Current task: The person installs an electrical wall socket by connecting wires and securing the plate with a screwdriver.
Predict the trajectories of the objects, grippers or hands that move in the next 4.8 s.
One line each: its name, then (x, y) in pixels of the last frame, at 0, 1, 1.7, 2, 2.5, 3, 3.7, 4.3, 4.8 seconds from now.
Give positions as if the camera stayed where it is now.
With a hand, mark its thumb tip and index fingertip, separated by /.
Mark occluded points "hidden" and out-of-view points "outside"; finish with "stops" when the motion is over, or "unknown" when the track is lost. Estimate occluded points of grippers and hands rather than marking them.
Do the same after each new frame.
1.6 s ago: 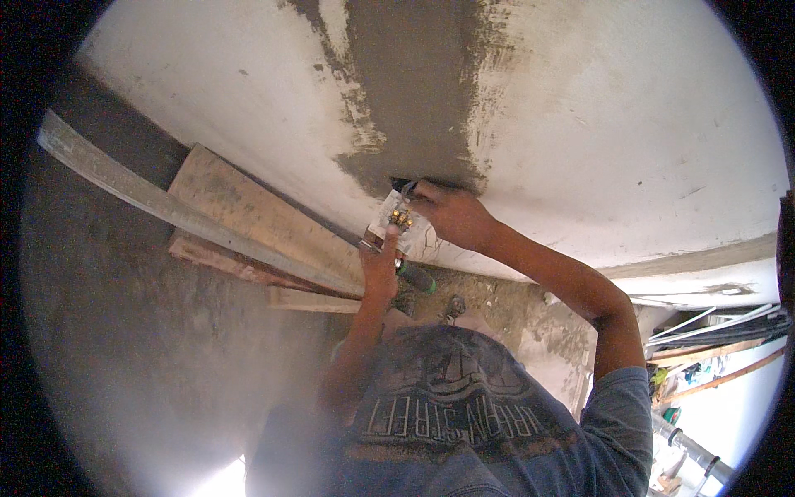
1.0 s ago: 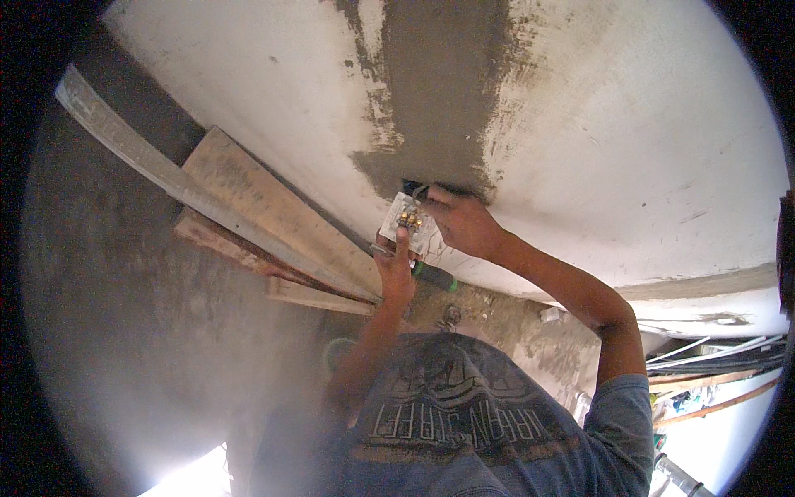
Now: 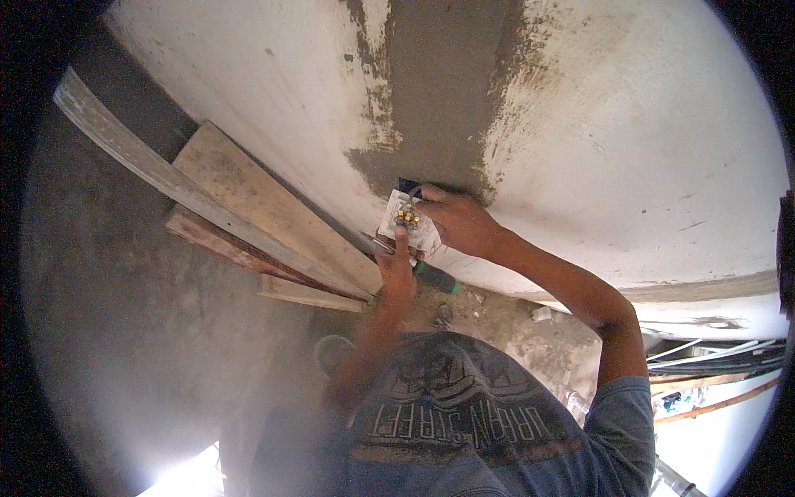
white wall socket plate: (407, 220) (403, 221) (403, 220) (404, 222) (415, 228) stops
green and black screwdriver: (424, 271) (394, 273) (392, 272) (435, 312) (503, 309) (496, 290) (461, 267) (448, 257) (444, 243)
left hand: (403, 229)/(403, 232) (396, 223)/(393, 227) (391, 223)/(393, 231) (366, 215)/(392, 215) (396, 214)/(419, 214) (401, 218)/(418, 212) (405, 217)/(422, 212) stops
right hand: (436, 218)/(417, 207) (437, 224)/(412, 212) (401, 300)/(407, 270) (449, 335)/(446, 311) (523, 353)/(540, 326) (509, 334)/(529, 313) (470, 327)/(471, 299) (465, 318)/(459, 292) (466, 306)/(460, 277)

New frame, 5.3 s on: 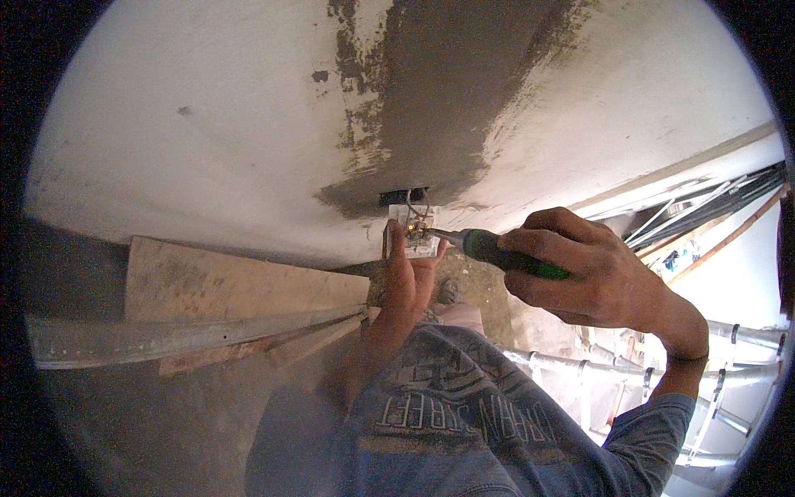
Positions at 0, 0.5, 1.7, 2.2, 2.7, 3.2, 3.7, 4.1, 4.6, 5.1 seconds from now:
right hand: (533, 294)/(524, 278) (531, 293)/(517, 273) (531, 300)/(510, 259) (516, 293)/(486, 252) (519, 292)/(475, 266) (526, 291)/(486, 262) (521, 299)/(479, 272) (528, 288)/(489, 252) (524, 274)/(496, 246) (528, 260)/(500, 236)

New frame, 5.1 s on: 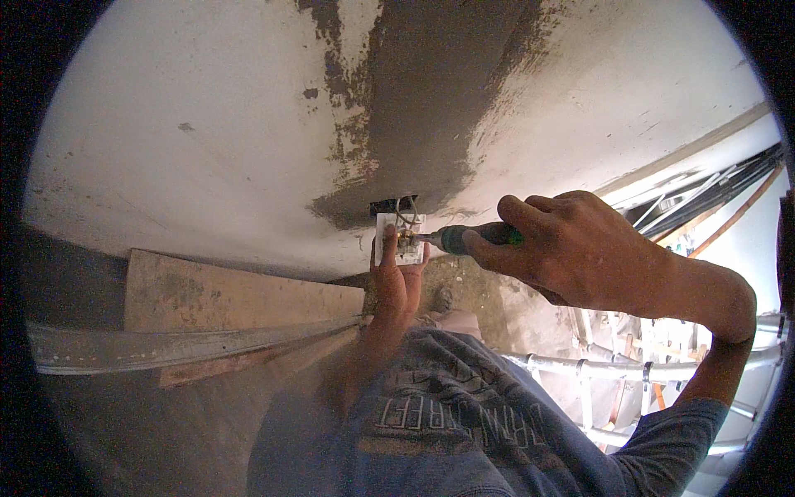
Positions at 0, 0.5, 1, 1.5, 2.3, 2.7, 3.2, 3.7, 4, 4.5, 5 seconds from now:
white wall socket plate: (401, 239) (402, 239) (401, 240) (403, 237) (403, 236) (402, 237) (402, 237) (398, 237) (400, 237) (387, 234) (382, 236)
green and black screwdriver: (462, 239) (463, 238) (461, 239) (456, 234) (455, 238) (455, 240) (449, 240) (455, 247) (473, 253) (486, 217) (445, 226)
left hand: (388, 233)/(393, 225) (393, 237)/(394, 230) (394, 236)/(395, 228) (390, 235)/(393, 229) (389, 236)/(393, 229) (386, 236)/(392, 228) (387, 235)/(392, 227) (387, 232)/(389, 225) (385, 231)/(390, 222) (363, 230)/(374, 221) (357, 235)/(365, 228)
right hand: (513, 260)/(485, 238) (517, 264)/(487, 237) (517, 266)/(486, 237) (504, 262)/(476, 225) (506, 269)/(472, 232) (505, 272)/(472, 235) (503, 264)/(475, 235) (502, 276)/(483, 238) (501, 280)/(496, 238) (459, 222)/(470, 221) (426, 224)/(430, 216)

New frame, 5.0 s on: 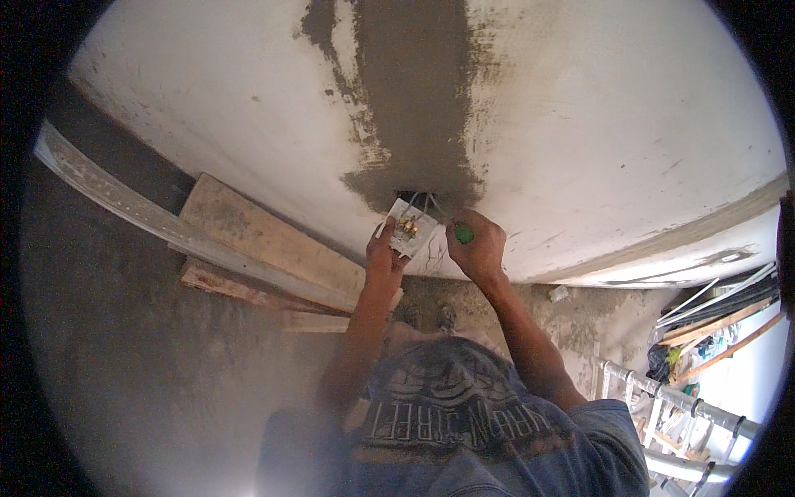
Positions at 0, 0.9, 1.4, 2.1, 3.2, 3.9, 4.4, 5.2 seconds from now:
green and black screwdriver: (462, 232) (519, 215) (490, 294) (470, 299) (501, 221) (442, 224) stops
right hand: (445, 225)/(451, 220) (446, 223)/(432, 216) (437, 258)/(431, 226) (415, 266)/(432, 203) (425, 221)/(414, 211) (426, 221)/(431, 210) stops

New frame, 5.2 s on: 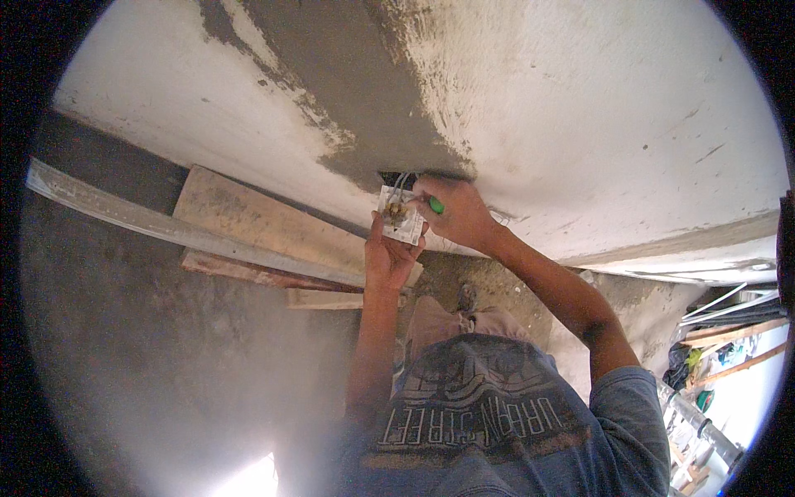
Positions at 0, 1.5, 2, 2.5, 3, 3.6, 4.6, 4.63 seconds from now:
green and black screwdriver: (436, 205) (499, 316) (516, 263) (433, 236) (425, 227) (387, 215) (387, 202) (382, 202)
left hand: (373, 214)/(397, 203) (381, 206)/(428, 195) (387, 201)/(425, 192) (394, 201)/(422, 188) (394, 200)/(424, 192) (401, 202)/(426, 192) stops
right hand: (417, 205)/(424, 196) (526, 272)/(523, 276) (530, 302)/(557, 281) (451, 278)/(462, 236) (445, 262)/(455, 220) (399, 262)/(399, 208) (405, 237)/(393, 168) (400, 238)/(385, 169)

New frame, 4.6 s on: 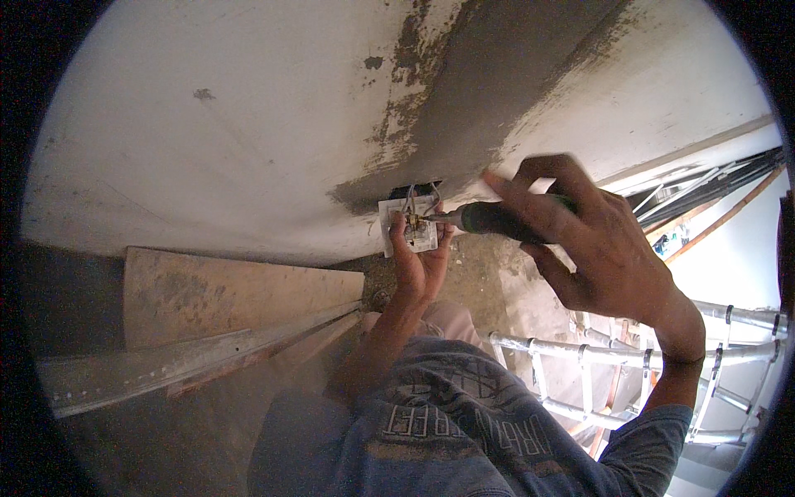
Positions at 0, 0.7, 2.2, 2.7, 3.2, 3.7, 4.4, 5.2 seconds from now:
white wall socket plate: (410, 225) (412, 225) (414, 222) (412, 221) (404, 219) (405, 217) (406, 216) (370, 192)
green and black screwdriver: (494, 219) (488, 219) (474, 214) (471, 213) (484, 210) (487, 211) (541, 220) (459, 387)
left hand: (399, 215)/(417, 198) (399, 214)/(419, 198) (401, 215)/(417, 201) (401, 213)/(419, 201) (396, 211)/(412, 199) (396, 209)/(414, 201) (372, 231)/(409, 210) (467, 372)/(459, 359)
right hand: (520, 248)/(501, 184) (526, 247)/(498, 182) (529, 238)/(494, 196) (522, 229)/(491, 200) (529, 219)/(500, 198) (532, 223)/(500, 206) (586, 248)/(556, 215) (477, 333)/(472, 333)

